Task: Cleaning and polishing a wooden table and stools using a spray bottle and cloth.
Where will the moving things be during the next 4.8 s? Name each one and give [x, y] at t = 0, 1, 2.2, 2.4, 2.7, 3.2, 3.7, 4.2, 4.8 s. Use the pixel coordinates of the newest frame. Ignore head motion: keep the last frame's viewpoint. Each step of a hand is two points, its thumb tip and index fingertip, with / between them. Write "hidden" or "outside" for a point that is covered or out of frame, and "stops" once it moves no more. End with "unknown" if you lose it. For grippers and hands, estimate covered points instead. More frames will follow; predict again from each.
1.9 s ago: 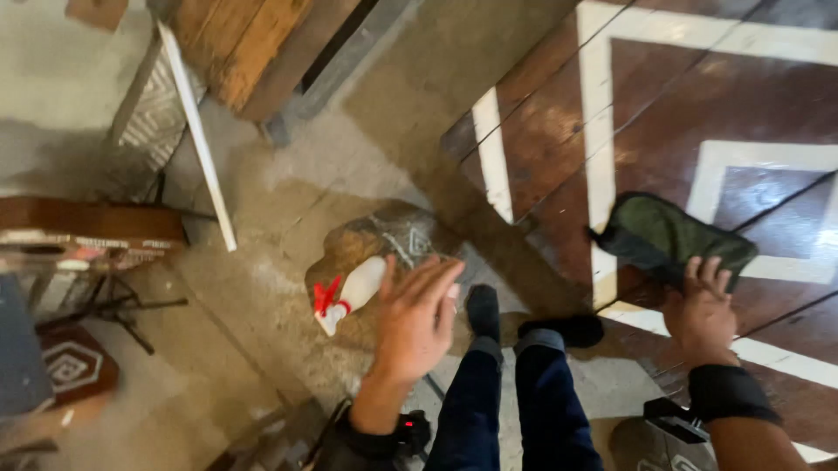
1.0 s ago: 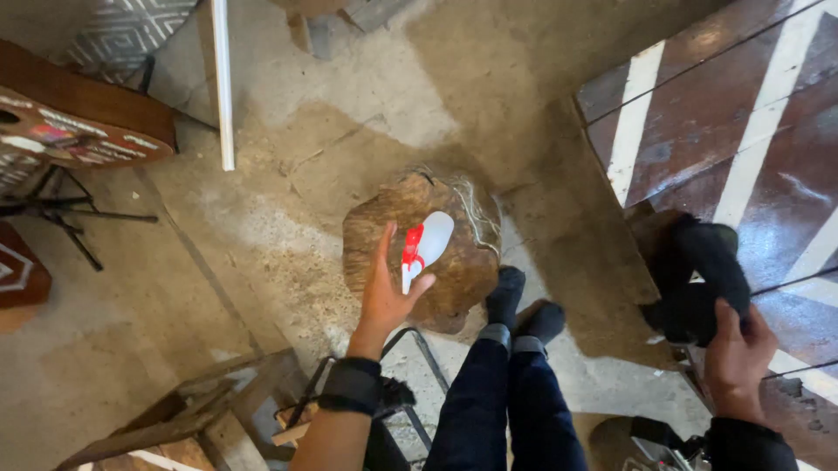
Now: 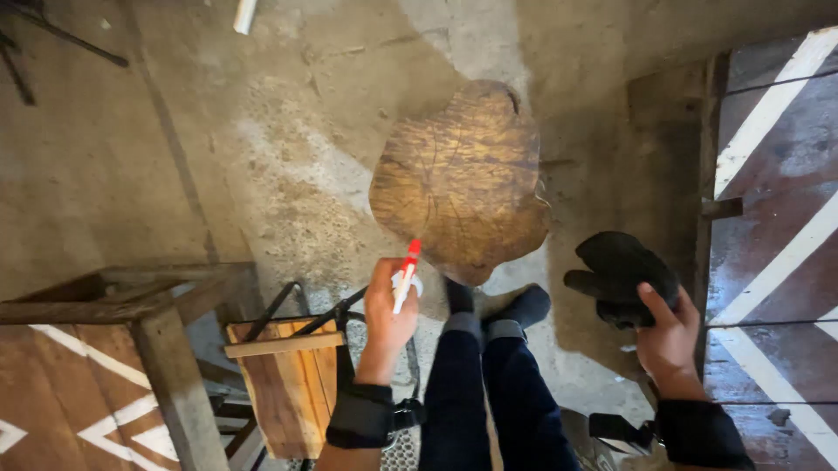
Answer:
white spray bottle with red nozzle: [406, 280] [402, 272] [342, 226] [345, 226] [337, 190] [323, 144] [321, 148] [331, 174] [336, 172]
dark green and black cloth: [623, 277] [566, 226] [567, 180] [566, 177] [556, 131] [479, 15] [400, 133] [482, 149] outside
left hand: [410, 285]/[408, 266] [412, 273]/[410, 243] [359, 243]/[361, 215] [359, 238]/[361, 211] [349, 197]/[346, 163] [339, 135]/[301, 109] [334, 134]/[289, 119] [342, 155]/[302, 146] [349, 159]/[309, 145]
right hand: [641, 296]/[644, 279] [585, 231]/[586, 218] [584, 187]/[587, 177] [583, 178]/[586, 170] [563, 137]/[569, 139] [450, 34]/outside [414, 181]/[394, 169] [509, 191]/[481, 185] [445, 9]/outside

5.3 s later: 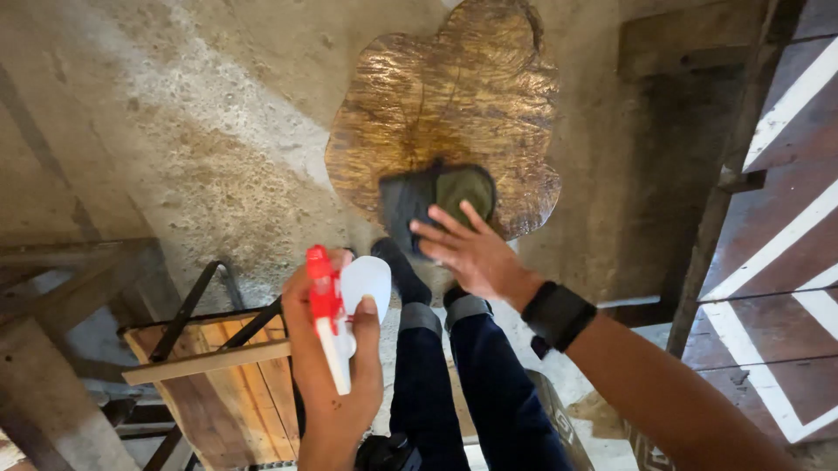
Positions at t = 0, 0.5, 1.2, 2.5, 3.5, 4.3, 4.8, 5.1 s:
white spray bottle with red nozzle: [346, 304] [353, 303] [351, 300] [331, 313] [393, 283] [377, 286] [400, 289] [403, 293]
dark green and black cloth: [436, 205] [477, 230] [525, 169] [418, 239] [521, 75] [454, 238] [509, 185] [518, 113]
left hand: [364, 301]/[323, 262] [370, 303]/[339, 259] [369, 298]/[336, 254] [346, 312]/[327, 277] [407, 283]/[387, 248] [392, 288]/[372, 251] [411, 291]/[395, 252] [416, 297]/[403, 257]
right hand: [451, 260]/[423, 245] [508, 269]/[477, 265] [518, 217]/[517, 191] [441, 289]/[408, 274] [479, 96]/[475, 65] [489, 283]/[453, 268] [497, 227]/[498, 202] [492, 135]/[496, 104]

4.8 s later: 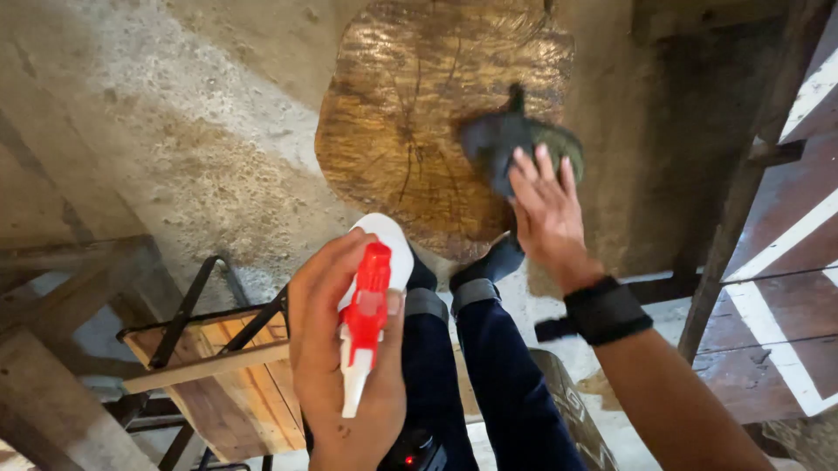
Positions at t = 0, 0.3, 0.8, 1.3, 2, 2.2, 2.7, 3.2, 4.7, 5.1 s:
white spray bottle with red nozzle: [375, 294] [383, 298] [374, 301] [364, 314] [382, 336] [427, 380] outside hidden outside outside
dark green and black cloth: [521, 149] [518, 59] [445, 49] [381, 208] [532, 192] [554, 195] [776, 448] outside outside outside
left hand: [391, 294]/[361, 249] [402, 300]/[376, 253] [394, 307]/[371, 264] [382, 314]/[358, 275] [399, 334]/[377, 292] [444, 378]/[429, 320] outside unknown
right hand: [515, 201]/[511, 171] [491, 91]/[490, 52] [412, 79]/[392, 43] [409, 264]/[371, 260] [557, 254]/[532, 230] [589, 251]/[568, 225] outside/[806, 448] outside outside outside

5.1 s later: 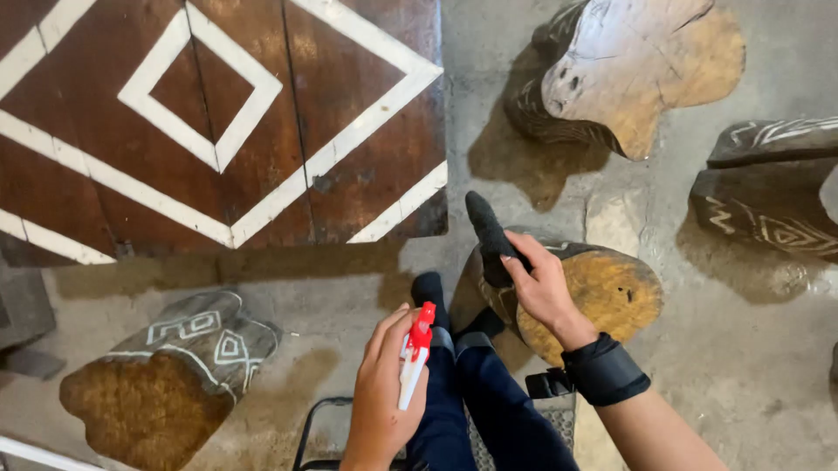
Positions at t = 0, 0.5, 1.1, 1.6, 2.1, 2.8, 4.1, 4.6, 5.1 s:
white spray bottle with red nozzle: [412, 353] [481, 341] [605, 357] [627, 398] [630, 398] [664, 438] [684, 430] [660, 429] [625, 423]
dark green and black cloth: [491, 239] [520, 247] [670, 241] [730, 240] [733, 237] [754, 239] [793, 249] [696, 271] [578, 234]
left hand: [417, 363]/[412, 313] [492, 345]/[489, 297] [607, 366]/[599, 334] [639, 391]/[629, 377] [640, 406]/[627, 390] [698, 425]/[665, 418] [712, 422]/[685, 413] [682, 417]/[648, 407] [643, 413]/[613, 401]
right hand: [505, 263]/[504, 238] [538, 262]/[535, 240] [689, 256]/[686, 233] [764, 246]/[759, 222] [768, 249]/[760, 227] [793, 251]/[788, 226] [826, 258]/[820, 236] [710, 290]/[704, 269] [576, 264]/[564, 243]

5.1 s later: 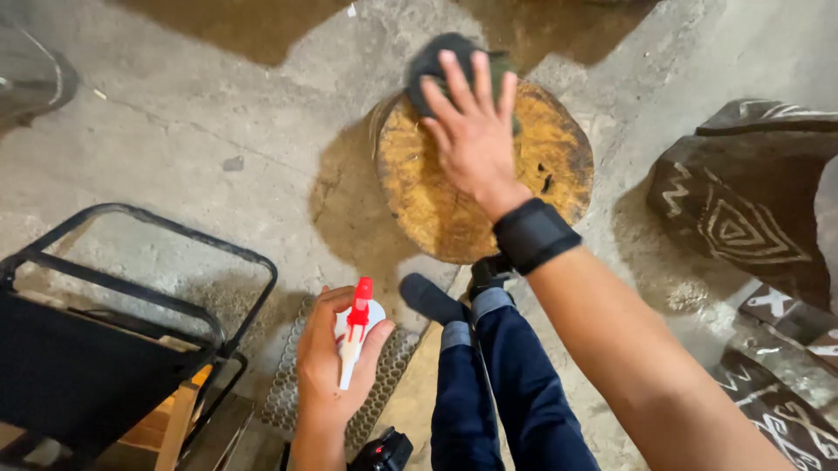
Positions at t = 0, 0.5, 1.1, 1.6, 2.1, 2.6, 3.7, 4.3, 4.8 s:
white spray bottle with red nozzle: [359, 328] [361, 329] [375, 323] [375, 319] [371, 317] [363, 311] [376, 308] stops
dark green and black cloth: [458, 81] [430, 239] [552, 203] [483, 108] [424, 233] [569, 161] [455, 190] [549, 129] [553, 165]
left hand: [390, 325]/[360, 300] [391, 324]/[364, 295] [404, 318]/[378, 292] [402, 314]/[378, 289] [396, 311]/[371, 287] [387, 302]/[362, 280] [397, 303]/[376, 278] stops
right hand: [436, 124]/[435, 85] [445, 288]/[411, 264] [536, 245]/[535, 214] [458, 150]/[448, 111] [436, 274]/[404, 257] [545, 212]/[551, 177] [468, 238]/[443, 206] [528, 162]/[532, 125] [529, 214]/[527, 180]

